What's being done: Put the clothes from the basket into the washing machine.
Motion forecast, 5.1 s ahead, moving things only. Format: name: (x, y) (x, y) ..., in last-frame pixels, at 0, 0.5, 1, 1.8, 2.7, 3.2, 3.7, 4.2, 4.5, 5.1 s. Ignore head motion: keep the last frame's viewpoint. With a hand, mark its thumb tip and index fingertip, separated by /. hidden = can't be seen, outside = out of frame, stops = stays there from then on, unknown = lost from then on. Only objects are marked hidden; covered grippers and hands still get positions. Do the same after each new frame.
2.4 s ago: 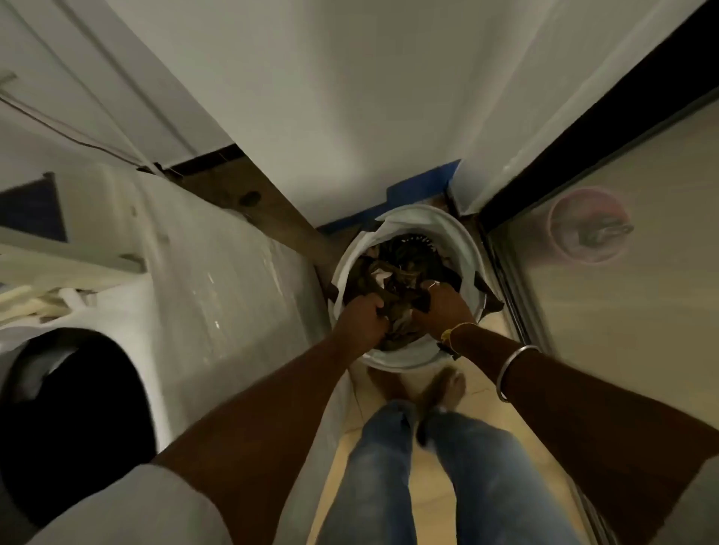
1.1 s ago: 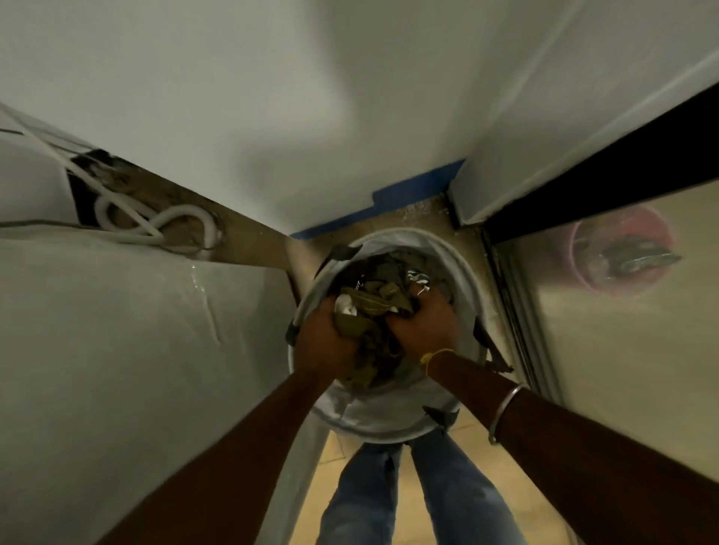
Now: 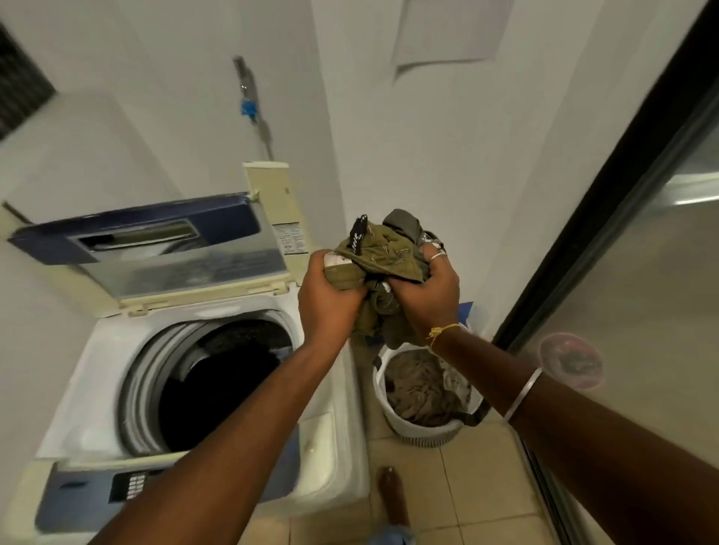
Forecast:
olive green clothes bundle: (380, 270) (212, 312) (219, 364) (226, 376) stops
tan cloth: (420, 388) (420, 388) (420, 388) (420, 388) (420, 388) (416, 377) (422, 367) (428, 357) (428, 337) (441, 294)
left hand: (360, 274)/(336, 255) (158, 338)/(122, 316) (188, 370)/(188, 357) (356, 303)/(359, 300) (416, 334)/(415, 334) (417, 391)/(406, 366) unknown
right hand: (380, 264)/(394, 251) (163, 314)/(169, 302) (211, 365)/(240, 343) (364, 324)/(375, 313) (433, 345)/(436, 341) (420, 394)/(422, 371) unknown

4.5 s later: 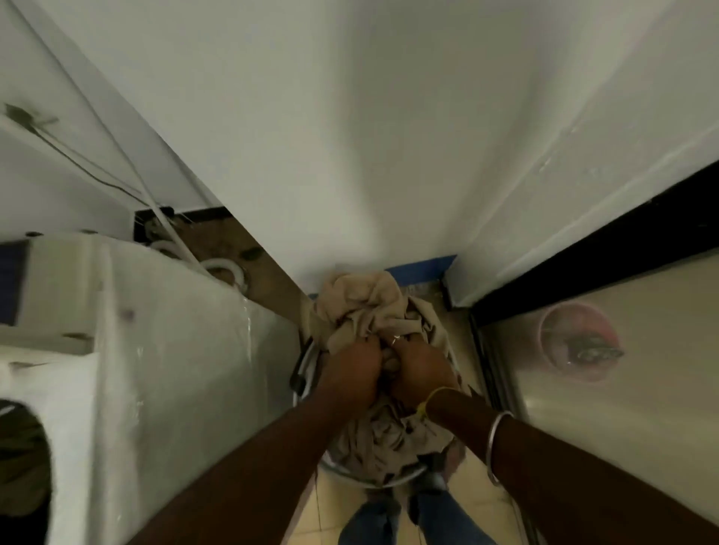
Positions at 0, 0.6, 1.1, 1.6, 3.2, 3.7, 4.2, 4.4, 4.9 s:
tan cloth: (379, 365) (381, 414) hidden hidden hidden hidden outside outside outside
left hand: (371, 352)/(362, 354) (379, 401)/(359, 338) unknown
right hand: (380, 369)/(377, 331) (384, 404)/(374, 320) unknown

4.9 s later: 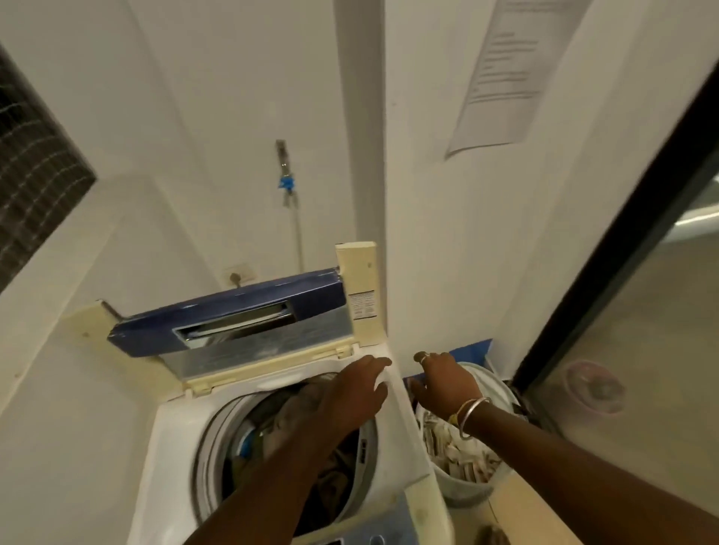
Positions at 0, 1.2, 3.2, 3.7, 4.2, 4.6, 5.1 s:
cream striped cloth: (461, 452) (472, 423) (452, 468) (454, 460) (466, 407) (475, 377) (501, 346)
left hand: (393, 381)/(395, 358) (478, 383)/(472, 369) (461, 440)/(450, 428) (459, 443)/(447, 425) (476, 383)/(459, 374) (481, 370)/(470, 350) (520, 373)/(505, 341)
right hand: (413, 377)/(420, 358) (496, 393)/(497, 383) (468, 435)/(467, 434) (475, 430)/(465, 412) (490, 395)/(479, 368) (507, 377)/(494, 342) (559, 384)/(544, 329)

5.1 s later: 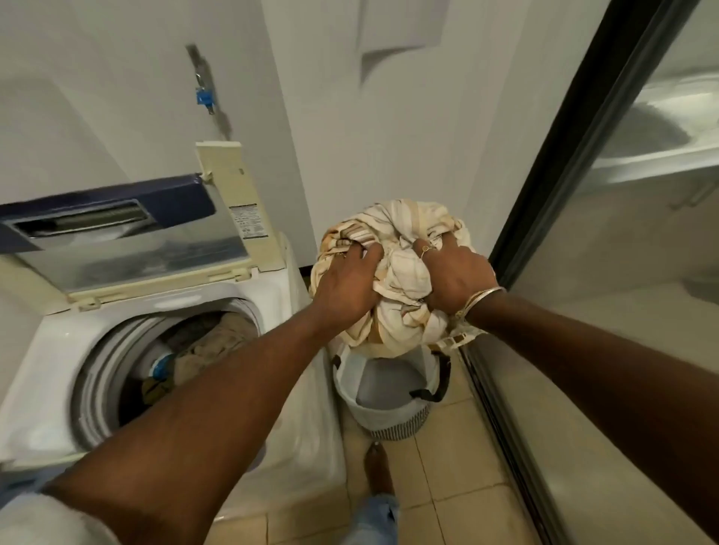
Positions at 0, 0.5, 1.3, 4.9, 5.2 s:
cream striped cloth: (399, 275) outside outside (103, 343) (35, 319)
left hand: (386, 290)/(378, 259) (196, 278)/(178, 236) (52, 318)/(63, 302) (184, 406)/(192, 396) (159, 345)/(166, 345)
right hand: (423, 302)/(417, 247) (256, 282)/(242, 209) (112, 303)/(132, 266) (198, 391)/(212, 377) (164, 337)/(172, 338)

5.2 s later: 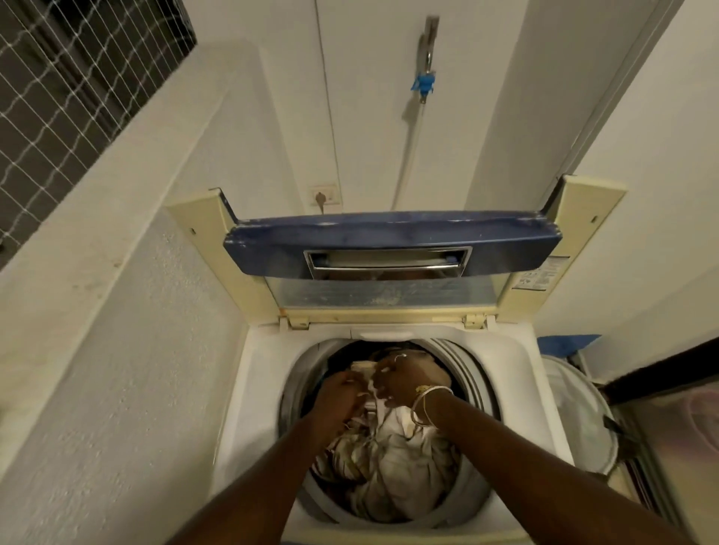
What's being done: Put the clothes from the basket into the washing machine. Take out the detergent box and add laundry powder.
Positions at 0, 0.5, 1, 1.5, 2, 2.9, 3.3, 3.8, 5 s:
white detergent drawer: (384, 335) (378, 336) (379, 335) (384, 339) (386, 346) (383, 355) (388, 371) (381, 371) (51, 318)
left hand: (365, 385)/(369, 385) (365, 334)/(371, 335) (359, 326)/(370, 331) (359, 335)/(363, 338) (362, 355)/(367, 358) (352, 333)/(352, 334) (358, 356)/(359, 355) (342, 369)/(347, 355) (9, 410)/outside
right hand: (374, 379)/(376, 379) (396, 332)/(394, 334) (400, 330)/(391, 336) (399, 341)/(394, 347) (403, 364)/(403, 363) (416, 333)/(412, 344) (421, 360)/(413, 365) (419, 358)/(411, 346) (72, 260)/(83, 278)

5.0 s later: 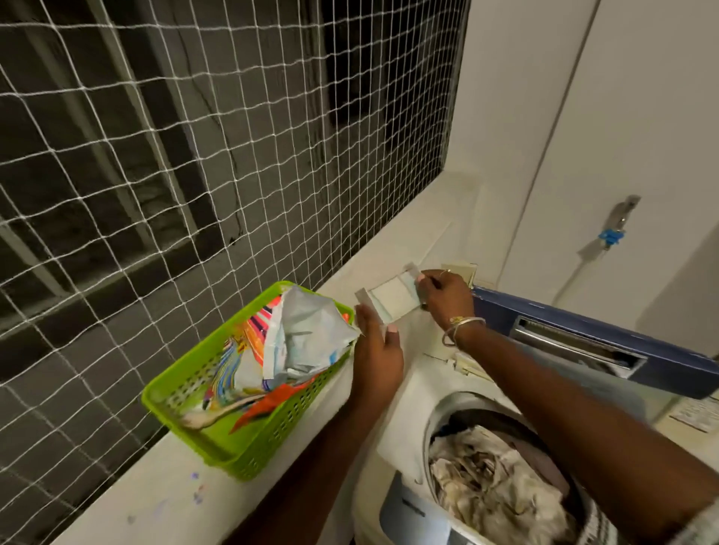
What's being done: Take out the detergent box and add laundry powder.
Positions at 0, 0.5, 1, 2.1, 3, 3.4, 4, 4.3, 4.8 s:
white detergent drawer: (394, 297) (370, 286) (364, 284) hidden (338, 314) stops
left hand: (391, 326)/(363, 306) (386, 305)/(344, 298) (408, 318)/(372, 281) (257, 254)/(283, 250) (245, 299)/(266, 300) (241, 295)/(261, 296) (239, 303)/(261, 301) (242, 303)/(264, 303) (240, 301)/(261, 294)
right hand: (423, 276)/(416, 284) (382, 269)/(379, 275) (388, 255)/(386, 259) (323, 334)/(325, 333) (312, 354)/(313, 315) (309, 355)/(315, 326) (304, 304)/(303, 296) (294, 335)/(294, 336) (317, 325)/(314, 323)

